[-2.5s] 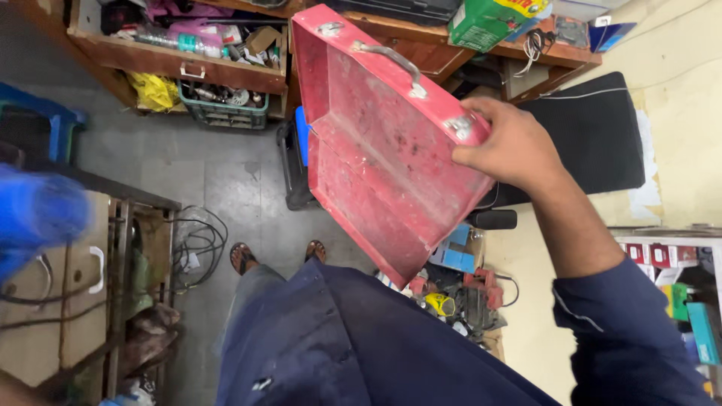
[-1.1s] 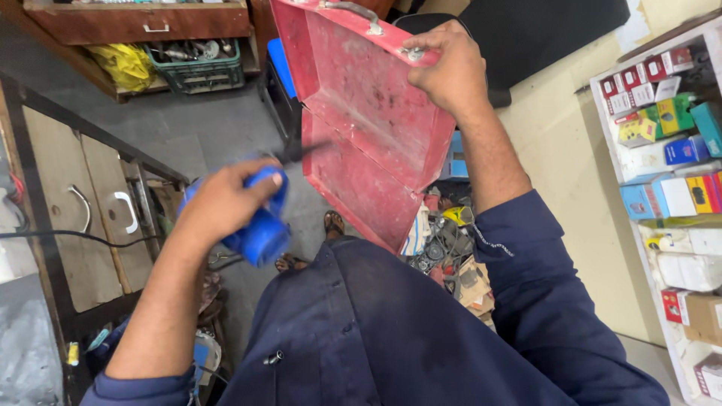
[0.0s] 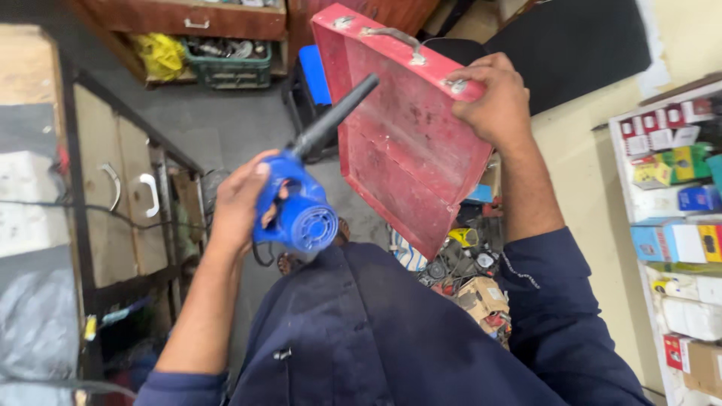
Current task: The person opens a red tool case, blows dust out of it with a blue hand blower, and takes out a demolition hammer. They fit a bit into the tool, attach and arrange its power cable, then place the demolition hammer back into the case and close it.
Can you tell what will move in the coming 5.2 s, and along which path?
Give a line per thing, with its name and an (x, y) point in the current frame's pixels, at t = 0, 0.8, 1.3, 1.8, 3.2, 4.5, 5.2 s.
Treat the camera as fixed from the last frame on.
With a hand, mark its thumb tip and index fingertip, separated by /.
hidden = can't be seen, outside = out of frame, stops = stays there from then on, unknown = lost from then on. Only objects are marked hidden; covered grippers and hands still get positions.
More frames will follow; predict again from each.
red metal tool case: (404, 135) (367, 136) (373, 156) (363, 168) (250, 365) outside (320, 337)
blue hand blower: (291, 203) (100, 210) (1, 165) outside (259, 115) stops
left hand: (264, 166)/(281, 152) (100, 217)/(62, 196) unknown
right hand: (459, 108)/(453, 78) (414, 120)/(431, 79) (414, 142)/(429, 107) (413, 166)/(422, 130) (365, 285)/(344, 277) (297, 382)/(302, 385) (327, 257)/(329, 262)

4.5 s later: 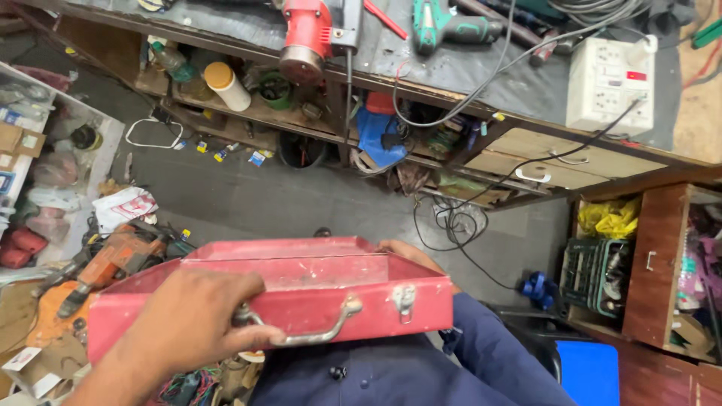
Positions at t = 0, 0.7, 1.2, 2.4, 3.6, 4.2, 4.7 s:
red metal tool case: (276, 291) (355, 278) (445, 343) (572, 392) outside stops
left hand: (274, 341)/(247, 300) (351, 258)/(348, 241) (474, 375)/(487, 351) outside (453, 332)/(447, 317) (320, 288)/(314, 277) (276, 169)/(280, 159)
right hand: (378, 252)/(368, 254) (447, 317)/(438, 316) outside outside outside (451, 311)/(451, 314) (362, 106)/(363, 101)

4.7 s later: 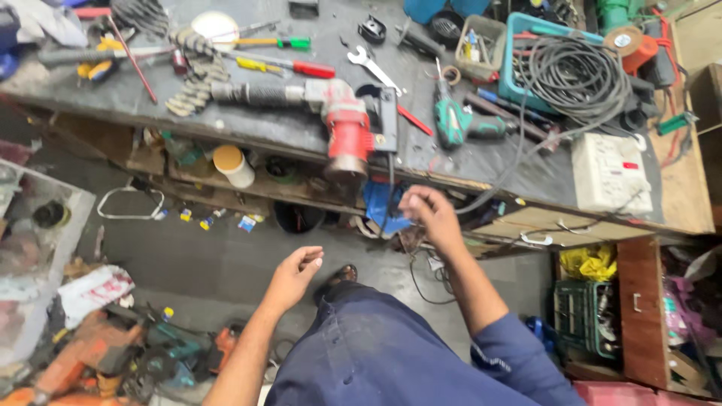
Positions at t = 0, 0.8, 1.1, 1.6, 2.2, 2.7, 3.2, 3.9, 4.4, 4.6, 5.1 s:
red and grey demolition hammer: (333, 113) (309, 173) (355, 258) outside outside outside outside outside stops
coiled grey power cable: (570, 79) (570, 79) (570, 79) (570, 79) (570, 79) (570, 79) (570, 79) (570, 79) (570, 79) (570, 79) (560, 91)
left hand: (320, 260)/(320, 247) (266, 147)/(299, 159) (332, 216)/(361, 220) outside outside (555, 397)/(530, 385) (559, 387)/(560, 378) (582, 372)/(585, 362) (597, 200)/(602, 177) (612, 145)/(605, 90) (584, 130)/(586, 95)
right hand: (412, 196)/(408, 188) (342, 207)/(360, 199) (381, 321)/(397, 341) outside outside outside outside outside outside outside outside

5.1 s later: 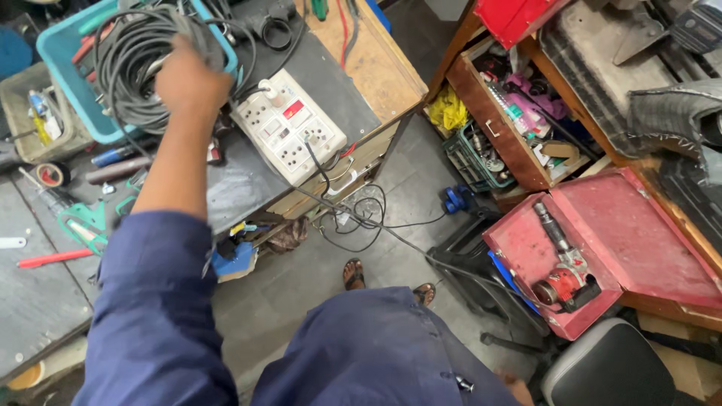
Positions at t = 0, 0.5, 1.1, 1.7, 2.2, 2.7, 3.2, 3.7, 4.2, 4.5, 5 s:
coiled grey power cable: (152, 65) (89, 180) (607, 361) outside outside (544, 393) (585, 399) (495, 168) (602, 353) (630, 239) (572, 266)
left hand: (226, 78)/(181, 45) (127, 227)/(9, 223) outside/(613, 400) (608, 339)/(651, 301) (533, 389)/(552, 391) outside (558, 396)/(559, 397) (509, 217)/(500, 186) (583, 358)/(577, 347) (651, 244)/(637, 227) (560, 296)/(572, 281)
right hand: (486, 350)/(485, 342) (493, 336)/(494, 325) (698, 402)/(591, 343) outside outside/(674, 401) outside/(512, 384) (600, 390)/(633, 352) (498, 349)/(502, 344) (580, 305)/(581, 306) (538, 298)/(546, 286) (566, 315)/(577, 307)

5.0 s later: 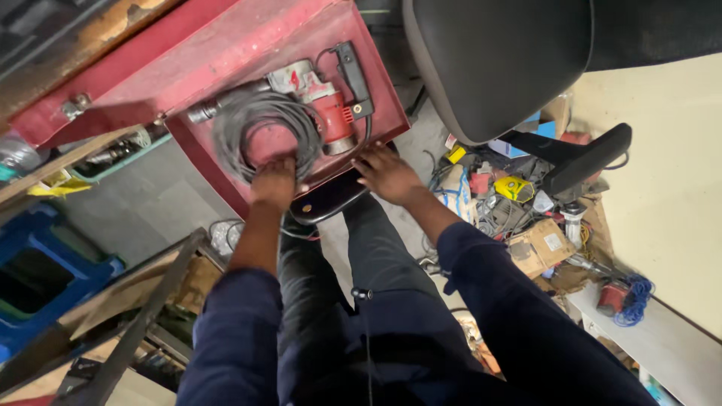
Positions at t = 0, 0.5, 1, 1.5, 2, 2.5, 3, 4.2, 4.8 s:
red metal tool case: (265, 96) (265, 96) (265, 96) (269, 101) (291, 113) (283, 100) (294, 95) (300, 84) (300, 84)
coiled grey power cable: (267, 138) (266, 144) (264, 149) (290, 149) stops
left hand: (315, 170)/(295, 135) (271, 199)/(273, 171) (250, 158)/(187, 118) (236, 134)/(210, 137) (242, 147)/(222, 136) (191, 160)/(179, 125) (216, 139)/(215, 115) unknown
right hand: (342, 181)/(333, 149) (312, 166)/(309, 144) (266, 164)/(273, 121) (384, 70)/(386, 64) (396, 103)/(398, 84) (332, 204)/(323, 184) (350, 225)/(339, 201) unknown

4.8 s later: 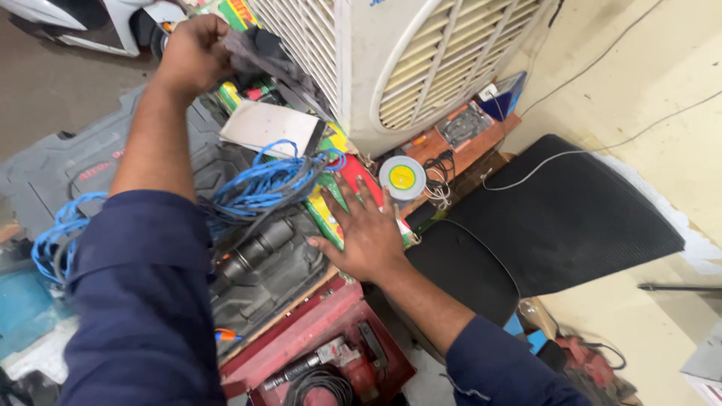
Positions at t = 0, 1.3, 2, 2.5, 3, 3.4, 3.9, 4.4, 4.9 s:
dark grey cloth: (257, 59) (127, 154) (127, 154) (127, 154) (127, 154) (127, 154) (127, 154) hidden hidden
flat steel chisel bit: hidden hidden hidden hidden (281, 78) (263, 74) (229, 148) (160, 301) outside
pointed steel chisel bit: hidden hidden hidden hidden hidden hidden hidden (194, 211) outside
left hand: (233, 39)/(238, 26) (223, 82)/(234, 72) (279, 71)/(293, 62) (270, 65)/(295, 60) (262, 63)/(262, 58) (256, 81)/(270, 70) unknown
right hand: (311, 242)/(325, 187) (311, 242)/(324, 188) (311, 246)/(327, 191) (312, 247)/(327, 192) (313, 247)/(327, 193) (311, 246)/(327, 190) (311, 245)/(327, 192) (309, 232)/(325, 179) outside

